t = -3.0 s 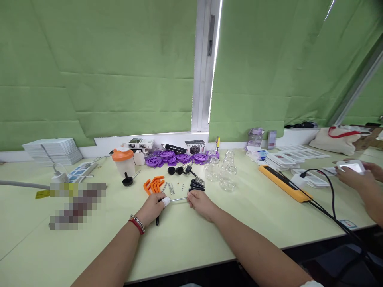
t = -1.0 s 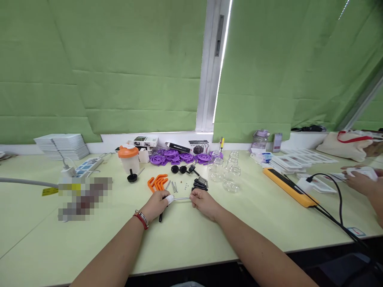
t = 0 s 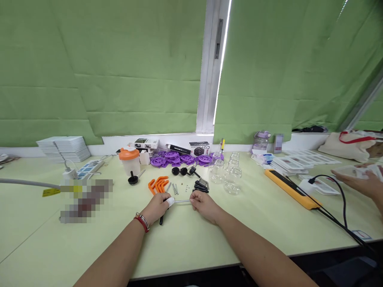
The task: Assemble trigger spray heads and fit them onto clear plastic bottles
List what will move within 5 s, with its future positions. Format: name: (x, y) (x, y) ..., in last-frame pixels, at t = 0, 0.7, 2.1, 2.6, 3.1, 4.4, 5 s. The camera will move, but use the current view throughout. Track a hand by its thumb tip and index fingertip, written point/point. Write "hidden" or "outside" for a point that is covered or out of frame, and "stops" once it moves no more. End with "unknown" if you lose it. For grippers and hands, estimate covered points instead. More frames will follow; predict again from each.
black spray head body with dip tube: (165, 203) (164, 201) (188, 173) stops
black spray head body with dip tube: (133, 179) (133, 179) (133, 179) (131, 178) (128, 182) (152, 191) (157, 192)
left hand: (176, 200)/(170, 206) (174, 198)/(168, 205) (156, 188)/(151, 184) (141, 185)/(140, 177) (135, 189)/(137, 183) (155, 182)/(157, 194) (160, 184)/(164, 189)
right hand: (190, 201)/(191, 203) (192, 194)/(195, 206) (202, 175)/(201, 175) (203, 176)/(200, 177) (198, 176)/(195, 175) (186, 183)/(184, 184) (183, 184)/(183, 186)

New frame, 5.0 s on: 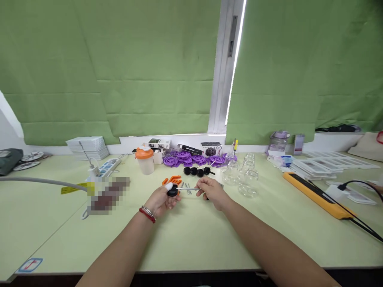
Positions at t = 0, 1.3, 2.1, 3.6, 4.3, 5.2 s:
black spray head body with dip tube: (172, 191) (180, 203) stops
left hand: (174, 183)/(178, 187) (185, 197)/(183, 204) (187, 195)/(183, 203) unknown
right hand: (198, 184)/(197, 186) (207, 199)/(208, 196) (205, 197)/(207, 198) (205, 194)/(208, 204) stops

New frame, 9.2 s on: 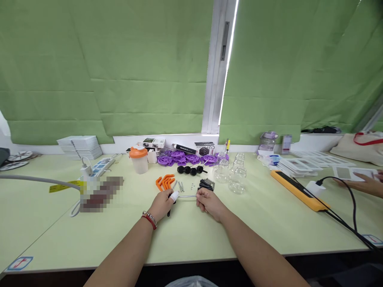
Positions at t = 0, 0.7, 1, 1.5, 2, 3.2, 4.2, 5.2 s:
black spray head body with dip tube: (171, 198) (170, 199) (172, 199) (159, 165) (164, 165) (168, 167) stops
orange trigger lever: (157, 183) (157, 183) (157, 183) (157, 183) (157, 183) (158, 185) (192, 200) (155, 180)
left hand: (178, 192)/(175, 200) (178, 193)/(175, 200) (179, 195)/(176, 199) (163, 168)/(163, 166) (163, 167)/(165, 164) (158, 182)/(157, 181) (191, 197)/(187, 193) (155, 184)/(155, 181)
right hand: (195, 195)/(198, 198) (195, 195)/(198, 200) (197, 193)/(199, 198) (198, 189)/(198, 195) (198, 189)/(197, 197) (198, 191)/(196, 199) (192, 197)/(191, 203) (202, 195)/(202, 194)

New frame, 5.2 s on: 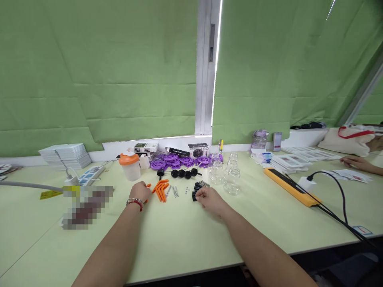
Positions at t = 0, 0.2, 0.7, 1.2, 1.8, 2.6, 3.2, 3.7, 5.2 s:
black nozzle piece: (199, 197) (199, 197) (197, 201) (190, 200) (186, 203) (185, 203) (185, 203) (185, 202) (183, 197)
left hand: (148, 191)/(148, 188) (149, 187)/(145, 185) (186, 202)/(187, 195) (192, 204)/(192, 200) (187, 200)/(185, 199) (186, 200)/(184, 200) (186, 200)/(184, 200) (186, 199)/(184, 200) (184, 202)/(183, 195)
right hand: (196, 199)/(196, 199) (205, 194)/(203, 193) (202, 203)/(200, 201) (196, 204)/(195, 204) (199, 184)/(197, 179) unknown

